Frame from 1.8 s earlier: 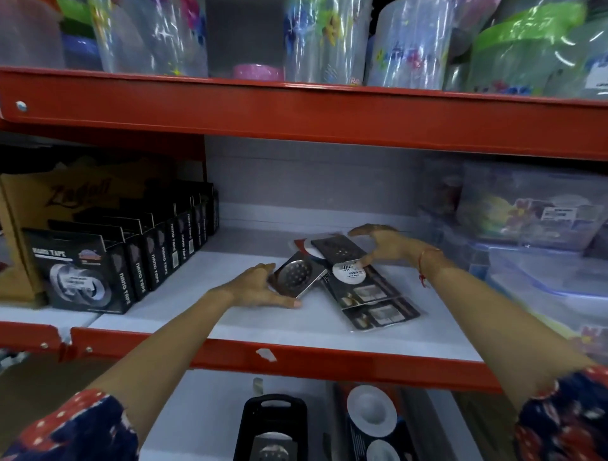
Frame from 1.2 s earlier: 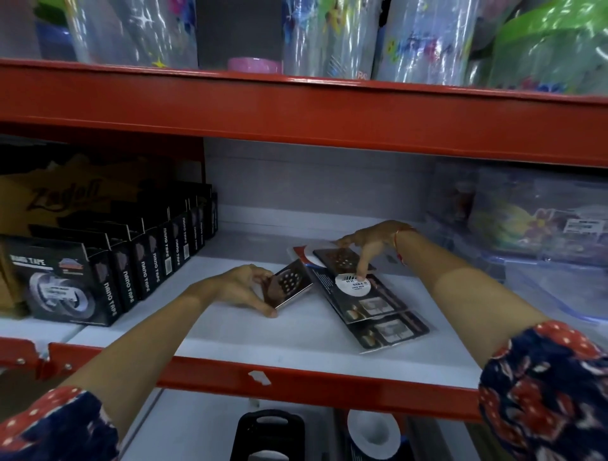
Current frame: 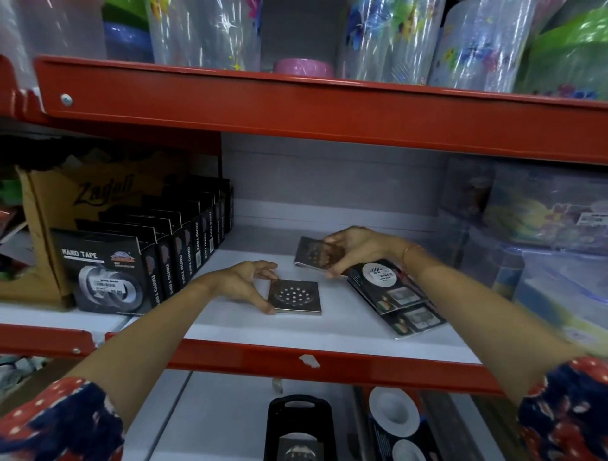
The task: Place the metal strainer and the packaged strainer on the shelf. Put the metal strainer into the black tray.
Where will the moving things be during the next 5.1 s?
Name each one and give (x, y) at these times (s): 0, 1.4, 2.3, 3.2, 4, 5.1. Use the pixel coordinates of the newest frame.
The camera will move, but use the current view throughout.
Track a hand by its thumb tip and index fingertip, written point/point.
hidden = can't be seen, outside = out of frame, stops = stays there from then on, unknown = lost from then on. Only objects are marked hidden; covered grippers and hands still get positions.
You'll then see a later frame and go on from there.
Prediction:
square metal drain strainer: (318, 254) (294, 299) (294, 299) (294, 299) (294, 299) (286, 294)
packaged sink strainer set: (380, 278) (380, 278) (406, 270) (419, 295) (413, 293) (412, 291)
left hand: (273, 314)/(274, 269) (318, 269)/(320, 267) (385, 250)/(386, 255) (387, 256)/(389, 275) (349, 254)/(353, 260) (261, 325)/(259, 301)
right hand: (326, 277)/(324, 256) (401, 248)/(399, 254) (443, 278)/(441, 270) (448, 272)/(446, 283) (417, 245)/(415, 244) (285, 312)/(292, 268)

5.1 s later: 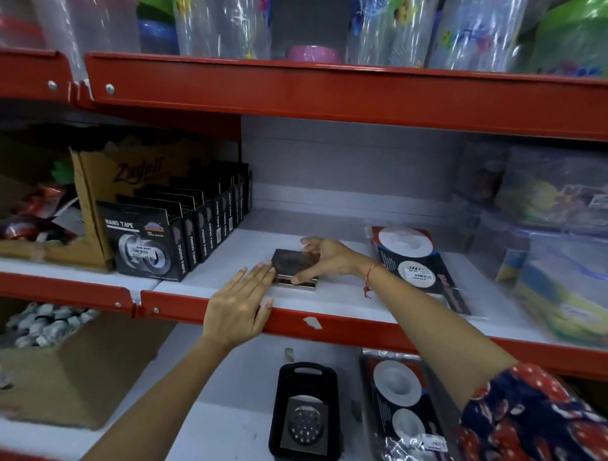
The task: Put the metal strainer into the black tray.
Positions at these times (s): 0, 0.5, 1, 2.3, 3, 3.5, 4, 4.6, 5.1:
square metal drain strainer: hidden (293, 276) (293, 276) (293, 276) (293, 271) (305, 272) (303, 370) (312, 402) (304, 415)
square metal drain strainer: (295, 265) (317, 327) (316, 404) (303, 427) (303, 427) (303, 427) (303, 427) hidden hidden
right hand: (293, 281)/(303, 245) (322, 363)/(320, 292) (315, 441)/(321, 369) (292, 381)/(288, 359) (296, 293)/(304, 251) (308, 288)/(319, 250) (318, 421)/(312, 323) (312, 434)/(323, 378) (307, 443)/(310, 384)

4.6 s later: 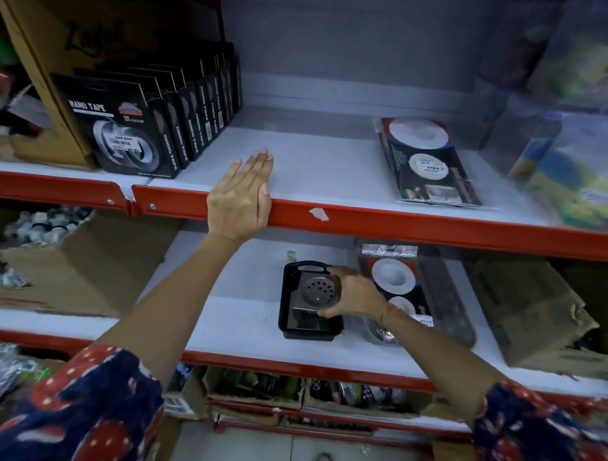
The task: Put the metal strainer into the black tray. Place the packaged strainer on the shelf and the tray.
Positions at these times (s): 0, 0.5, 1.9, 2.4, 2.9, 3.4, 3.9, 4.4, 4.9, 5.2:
square metal drain strainer: (316, 291) (308, 303) stops
packaged sink strainer set: (427, 162) (427, 162) (427, 162) (427, 159) (467, 214) (493, 389) (443, 350) (408, 298) (412, 303) (423, 307)
left hand: (261, 179)/(266, 154) (261, 180)/(268, 152) (367, 147)/(369, 151) (400, 146)/(399, 145) (422, 192)/(418, 186) (450, 366)/(444, 358) (403, 342)/(398, 330) (386, 296)/(389, 292) (388, 305)/(386, 306) (410, 305)/(408, 301)
right hand: (317, 314)/(326, 272) (312, 323)/(313, 279) (463, 144)/(460, 145) (470, 158)/(468, 153) (512, 203)/(518, 198) (539, 381)/(547, 372) (489, 355)/(491, 353) (445, 304)/(437, 284) (445, 313)/(442, 297) (450, 309)/(446, 293)

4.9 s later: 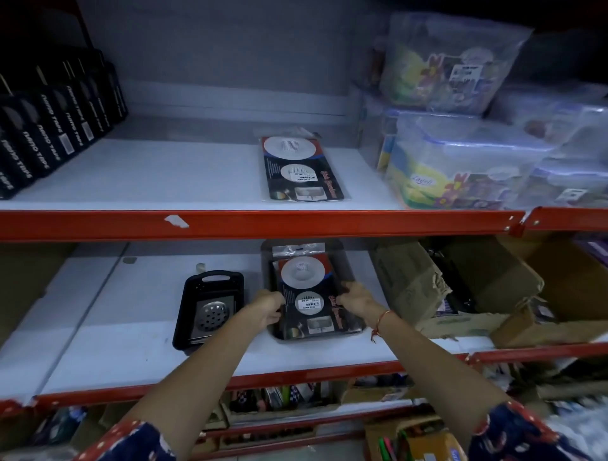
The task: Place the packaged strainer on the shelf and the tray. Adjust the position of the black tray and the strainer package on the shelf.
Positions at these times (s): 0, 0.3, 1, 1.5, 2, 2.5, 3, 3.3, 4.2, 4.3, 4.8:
packaged sink strainer set: (297, 168) (297, 168) (297, 166) (295, 167) (313, 173) (352, 326) (338, 368) (323, 315) (313, 291) stops
left hand: (283, 303)/(285, 303) (291, 298)/(294, 295) (263, 166)/(268, 165) (259, 169)/(260, 165) (273, 168)/(270, 158) (303, 326)/(301, 292) (298, 372)/(297, 345) (284, 328)/(286, 307) (278, 287)/(276, 279) (261, 287)/(264, 280) (183, 300)/(190, 305)
right hand: (338, 301)/(338, 287) (328, 296)/(328, 282) (346, 173)/(337, 173) (333, 170)/(338, 161) (351, 176)/(353, 169) (393, 313)/(393, 305) (380, 364)/(377, 357) (363, 317)/(356, 308) (345, 287)/(341, 282) (339, 281)/(338, 278) (233, 307)/(231, 295)

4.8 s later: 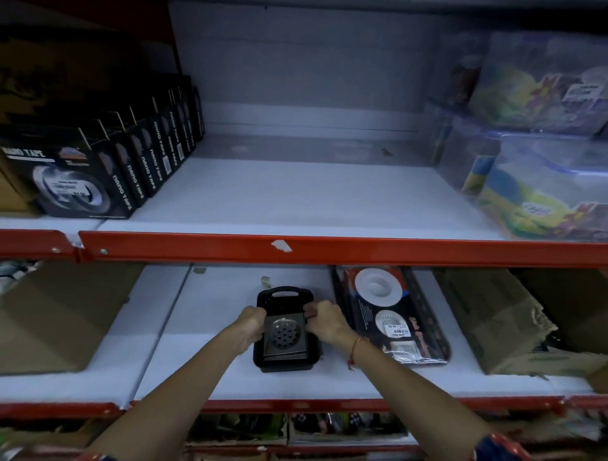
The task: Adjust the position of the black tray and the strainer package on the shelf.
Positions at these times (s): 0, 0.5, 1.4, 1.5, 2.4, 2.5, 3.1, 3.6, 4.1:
square metal drain strainer: (285, 335) (284, 335) (284, 335) (284, 335) (284, 327) (284, 327) (284, 327) (286, 337) (298, 358)
packaged sink strainer set: (389, 315) (389, 315) (389, 315) (389, 315) (391, 317) (389, 316) (390, 314) (389, 313) (386, 333)
small black plastic tray: (286, 330) (286, 330) (286, 330) (286, 330) (286, 330) (286, 330) (286, 330) (285, 330) (298, 350)
grey plastic tray: (392, 317) (392, 317) (392, 317) (392, 317) (392, 317) (392, 317) (392, 317) (392, 315) (392, 333)
left hand: (262, 317)/(270, 322) (261, 290)/(267, 329) (265, 291)/(279, 325) (264, 293)/(279, 325) (368, 277)/(363, 290) (367, 271)/(358, 284) (355, 285)/(359, 290) (296, 372)/(302, 362) (299, 401)/(324, 373)
right hand: (310, 327)/(305, 313) (302, 362)/(295, 310) (299, 330)/(293, 325) (300, 328)/(294, 326) (408, 298)/(407, 303) (406, 294)/(404, 296) (406, 284)/(404, 285) (361, 367)/(354, 360) (365, 391)/(352, 376)

